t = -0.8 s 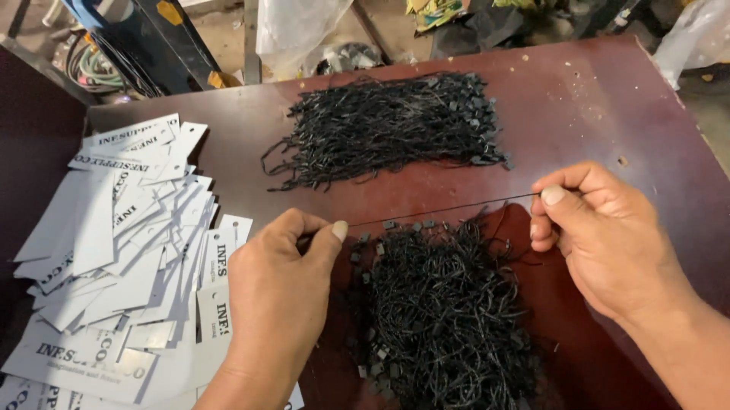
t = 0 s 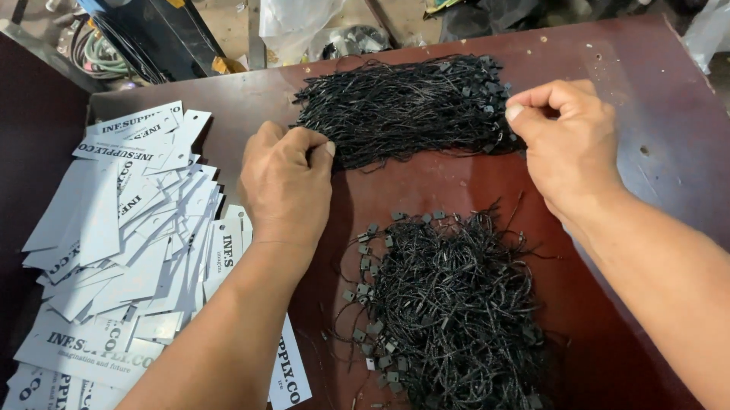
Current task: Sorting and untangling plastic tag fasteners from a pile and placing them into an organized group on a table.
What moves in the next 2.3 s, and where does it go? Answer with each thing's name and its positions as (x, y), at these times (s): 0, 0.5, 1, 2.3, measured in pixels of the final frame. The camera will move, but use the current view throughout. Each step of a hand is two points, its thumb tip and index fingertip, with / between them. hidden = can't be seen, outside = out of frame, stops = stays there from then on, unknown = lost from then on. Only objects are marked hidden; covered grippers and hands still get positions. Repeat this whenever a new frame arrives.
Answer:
left hand: (319, 146)/(327, 152) (330, 162)/(319, 130) (402, 247)/(398, 233) (361, 270)/(356, 289)
right hand: (516, 114)/(511, 110) (527, 150)/(516, 137) (465, 225)/(470, 231) (532, 200)/(525, 196)

